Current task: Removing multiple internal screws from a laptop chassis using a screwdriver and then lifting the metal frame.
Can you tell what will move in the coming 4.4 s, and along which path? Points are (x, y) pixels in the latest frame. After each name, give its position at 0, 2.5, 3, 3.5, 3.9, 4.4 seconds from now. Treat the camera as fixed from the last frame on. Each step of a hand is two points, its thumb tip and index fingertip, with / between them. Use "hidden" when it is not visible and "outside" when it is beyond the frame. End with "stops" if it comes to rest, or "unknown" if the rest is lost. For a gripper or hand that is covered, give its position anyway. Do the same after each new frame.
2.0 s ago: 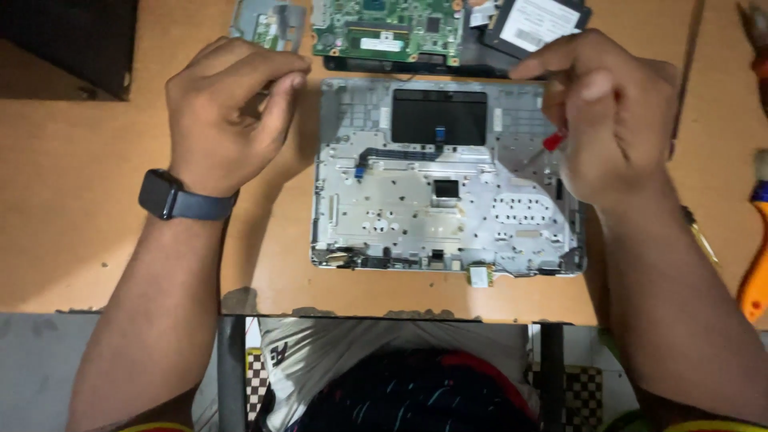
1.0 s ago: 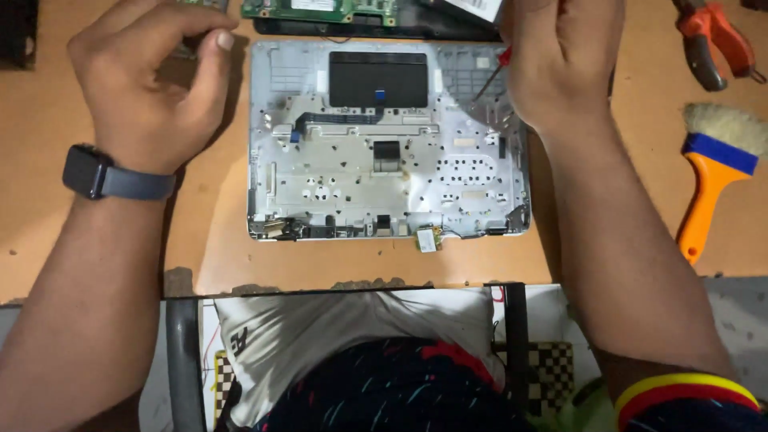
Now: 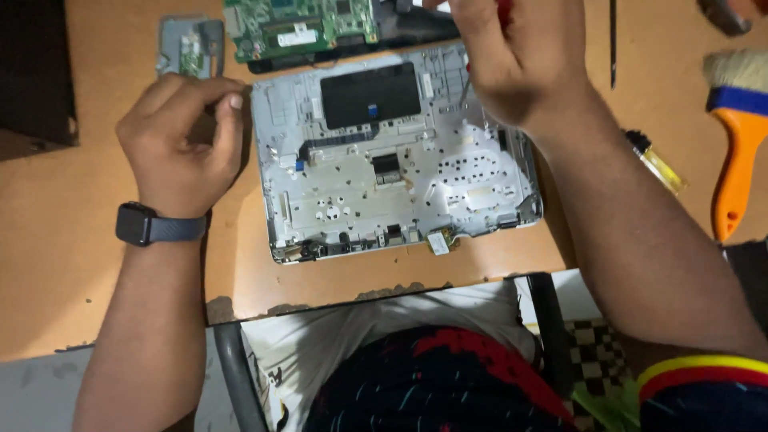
red-handled screwdriver: (470, 74) hidden (632, 181) (595, 199) (588, 195) (580, 194)
left hand: (228, 91)/(240, 95) (216, 126)/(223, 115) (478, 302)/(476, 259) (517, 226)/(512, 212) (514, 215)/(514, 209) (519, 216)/(529, 192)

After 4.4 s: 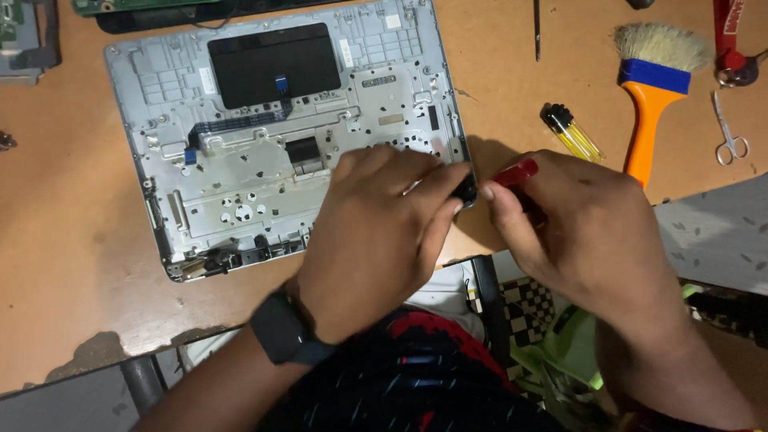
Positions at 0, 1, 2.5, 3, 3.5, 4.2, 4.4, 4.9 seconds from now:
red-handled screwdriver: (512, 176) (485, 197) (488, 191) (496, 189) (508, 186) (544, 177) stops
left hand: (452, 204)/(461, 177) (461, 195)/(452, 213) (465, 187)/(447, 219) (459, 203)/(452, 202) (450, 188)/(446, 197) (438, 193)/(454, 199) (442, 191)/(452, 198) (454, 186)/(459, 199)
right hand: (492, 189)/(514, 206) (527, 234)/(501, 198) (528, 191)/(504, 175) (524, 193)/(510, 181) (539, 186)/(521, 176) (568, 177)/(559, 159) (570, 172)/(567, 159) (566, 172)/(567, 159)

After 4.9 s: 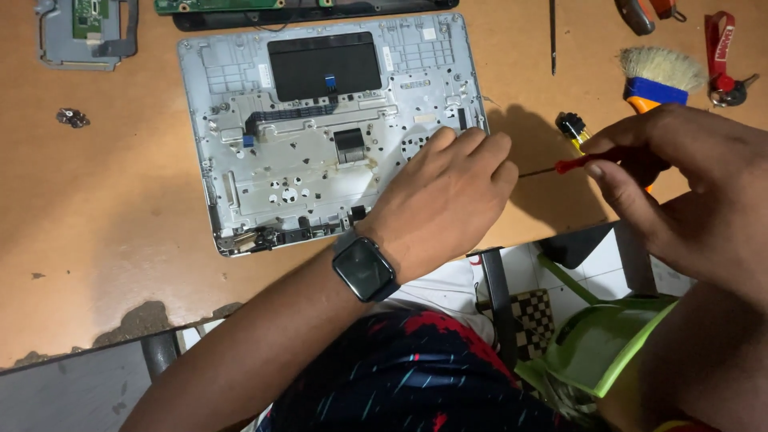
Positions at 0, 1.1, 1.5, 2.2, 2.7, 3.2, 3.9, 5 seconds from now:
red-handled screwdriver: (570, 164) (551, 131) (545, 131) (557, 127) (556, 129) (550, 130) (548, 130) (561, 189)
left hand: (484, 176)/(487, 189) (481, 171)/(486, 176) (479, 176)/(487, 179) (496, 163)/(502, 167) (457, 164)/(476, 150) (135, 209)/(126, 213) outside/(1, 231) (303, 281)/(300, 269)
right hand: (588, 161)/(589, 150) (575, 130)/(578, 129) (567, 130)/(571, 127) (583, 135)/(577, 127) (584, 132)/(586, 132) (578, 141)/(571, 129) (572, 141)/(554, 124) (587, 184)/(587, 179)

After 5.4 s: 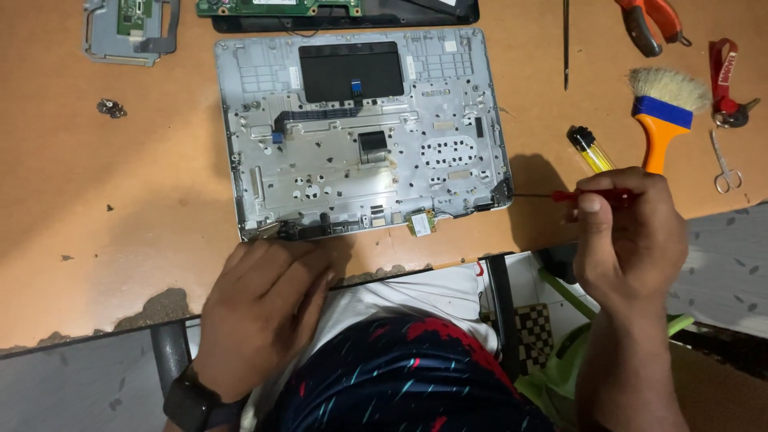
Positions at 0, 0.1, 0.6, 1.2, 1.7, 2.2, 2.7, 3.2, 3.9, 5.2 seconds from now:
red-handled screwdriver: (566, 196) (564, 197) (554, 196) (554, 191) (535, 192) (540, 187) (533, 188) (539, 189) (529, 191) (525, 194)
right hand: (589, 191)/(591, 187) (585, 192)/(588, 188) (555, 188)/(565, 196) (567, 203)/(560, 192) (561, 206)/(547, 192) (544, 194)/(551, 178) (543, 184)/(557, 176) (549, 181)/(554, 163) (541, 187)/(535, 172) (543, 193)/(533, 174)

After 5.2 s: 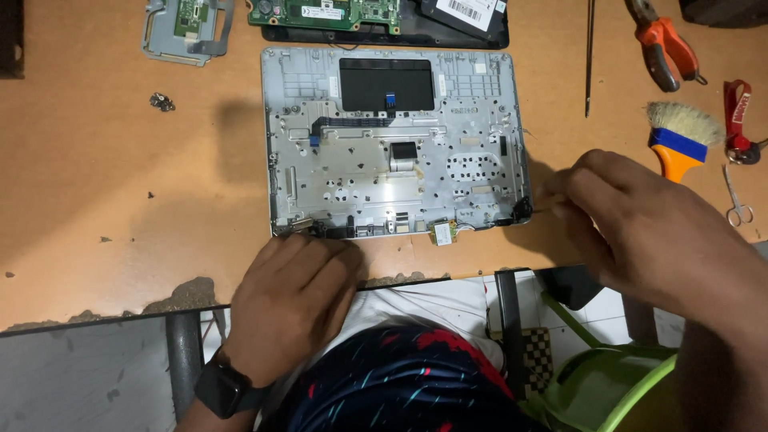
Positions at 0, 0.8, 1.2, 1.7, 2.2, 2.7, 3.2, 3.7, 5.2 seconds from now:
red-handled screwdriver: (550, 210) (551, 205) (550, 207) (552, 206) (565, 202) (555, 207) (548, 207) stops
right hand: (567, 210)/(557, 192) (569, 209)/(551, 193) (566, 202)/(557, 187) (565, 190)/(564, 181) (572, 188)/(571, 178) (574, 195)/(568, 185) (567, 217)/(546, 198) (570, 216)/(547, 205) (560, 219)/(545, 205)

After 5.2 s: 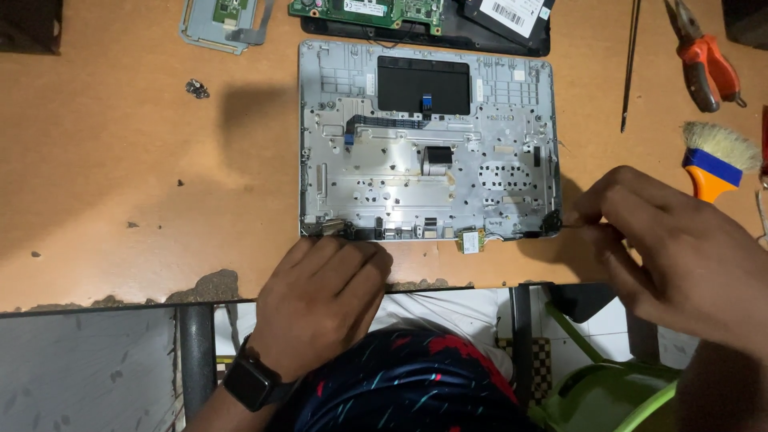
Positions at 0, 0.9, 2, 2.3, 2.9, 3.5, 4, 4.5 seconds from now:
red-handled screwdriver: (582, 224) (596, 220) (591, 223) (581, 224) (583, 224) (582, 222) (607, 220) (610, 219)
right hand: (596, 237)/(580, 221) (608, 195)/(592, 186) (613, 215)/(581, 216) (607, 216)/(583, 214) (609, 218)/(582, 213) (591, 205)/(576, 211) (589, 206)/(578, 210) (592, 204)/(583, 205)

